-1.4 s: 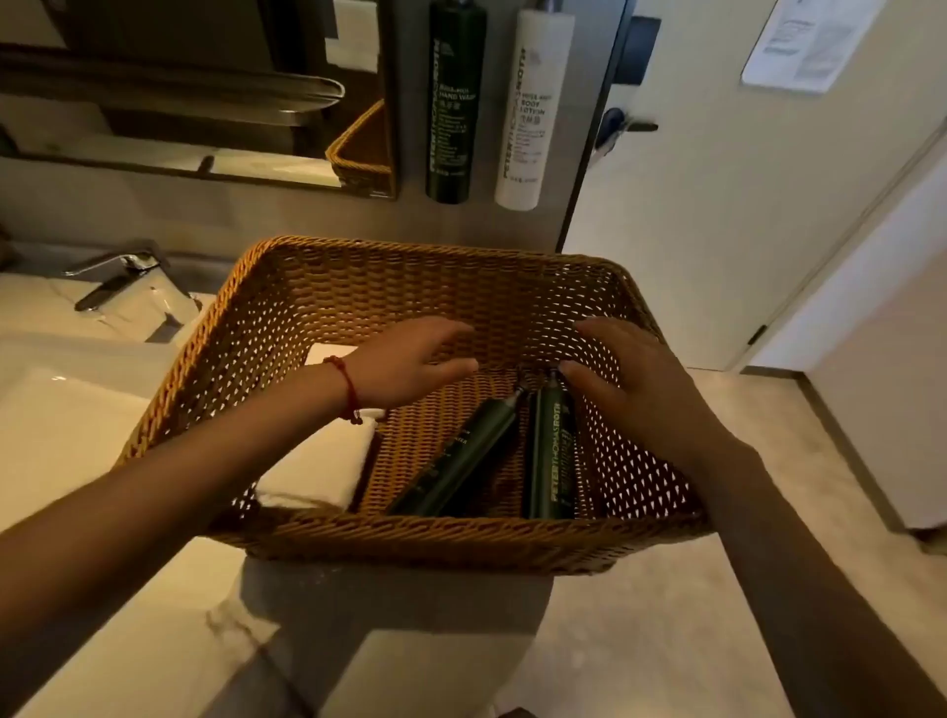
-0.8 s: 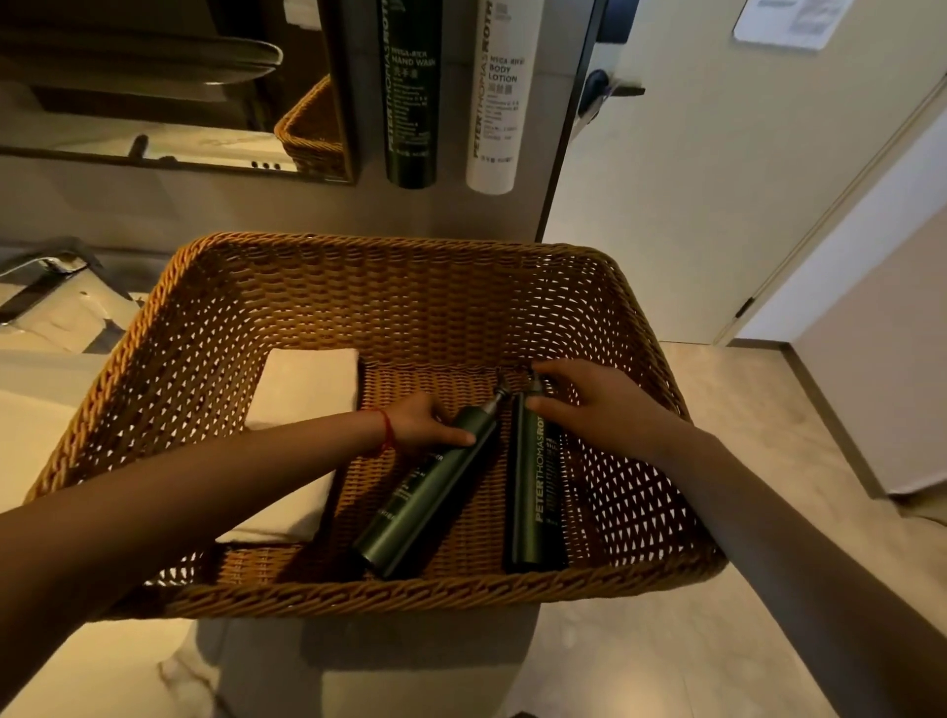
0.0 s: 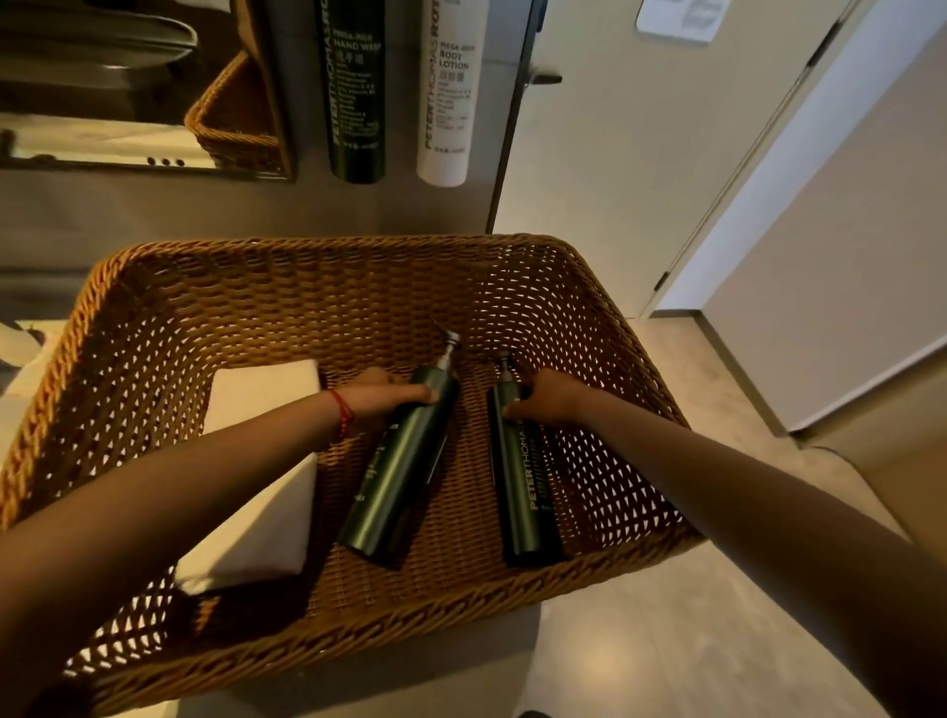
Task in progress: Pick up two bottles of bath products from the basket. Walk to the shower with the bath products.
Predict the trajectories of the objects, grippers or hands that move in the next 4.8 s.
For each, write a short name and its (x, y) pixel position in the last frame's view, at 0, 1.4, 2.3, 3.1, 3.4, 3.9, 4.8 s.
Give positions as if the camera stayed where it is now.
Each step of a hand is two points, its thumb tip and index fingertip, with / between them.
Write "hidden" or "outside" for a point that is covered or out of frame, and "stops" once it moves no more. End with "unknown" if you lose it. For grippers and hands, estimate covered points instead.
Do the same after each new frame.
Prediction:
dark green body cleanser pump bottle: (400, 460) (452, 391) hidden hidden hidden hidden hidden
dark green shampoo pump bottle: (522, 469) (596, 356) outside hidden hidden hidden hidden
left hand: (437, 399)/(426, 409) (468, 261)/(453, 250) outside/(852, 425) unknown
right hand: (506, 409)/(514, 403) (588, 287)/(605, 261) outside unknown

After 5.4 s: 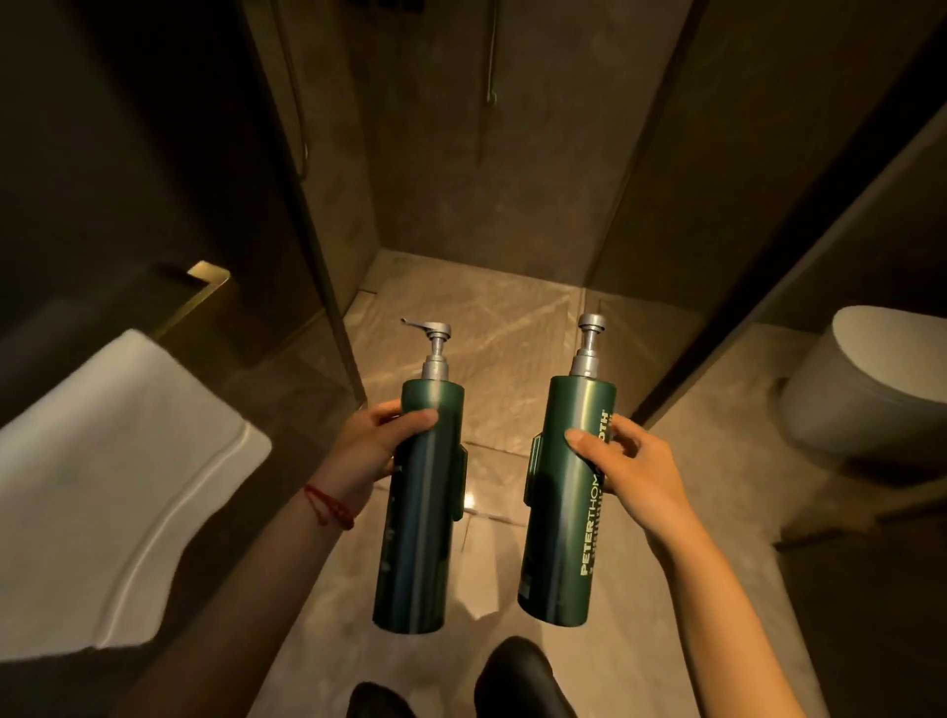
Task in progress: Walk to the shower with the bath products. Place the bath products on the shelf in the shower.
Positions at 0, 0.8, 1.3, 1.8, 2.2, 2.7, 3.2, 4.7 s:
dark green body cleanser pump bottle: (420, 503) (477, 204) (428, 104) (372, 61) outside outside outside outside
dark green shampoo pump bottle: (568, 499) (547, 179) (486, 80) (410, 25) outside outside outside outside
left hand: (436, 414)/(437, 408) (476, 156)/(474, 159) (424, 64)/(423, 67) (346, 24)/(341, 25) outside outside outside outside
right hand: (565, 434)/(569, 414) (542, 147)/(544, 139) (479, 52)/(479, 47) (390, 5)/outside outside outside outside outside

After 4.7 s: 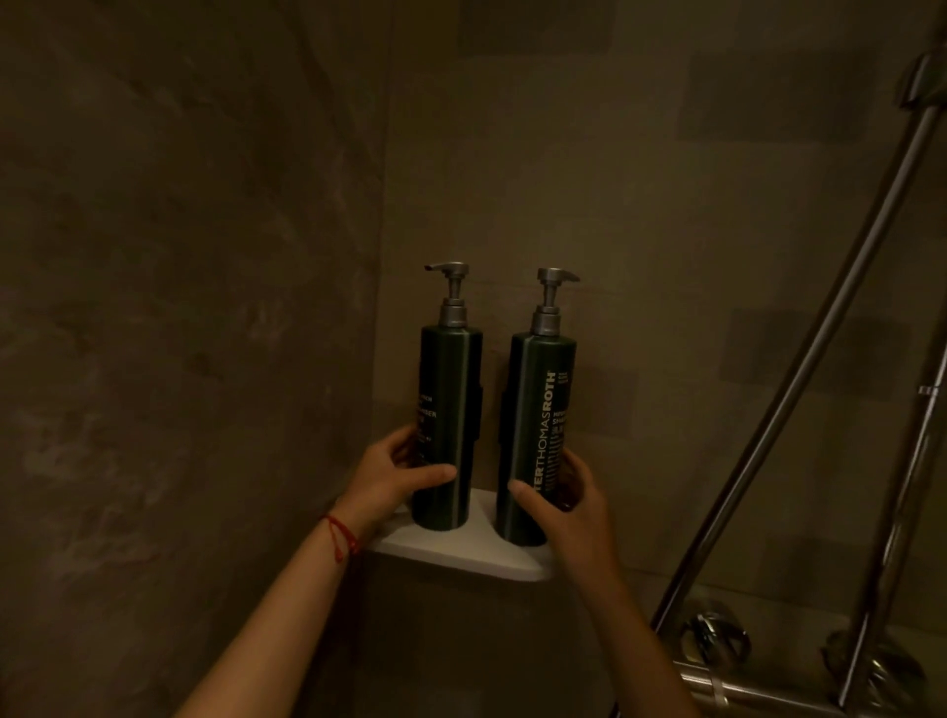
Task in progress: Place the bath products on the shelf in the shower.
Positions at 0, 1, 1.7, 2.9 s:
dark green body cleanser pump bottle: (445, 425) (437, 424) (438, 424) (426, 419)
left hand: (451, 470)/(441, 424) (438, 457)/(410, 422) (439, 465)/(415, 423) (431, 464)/(407, 426)

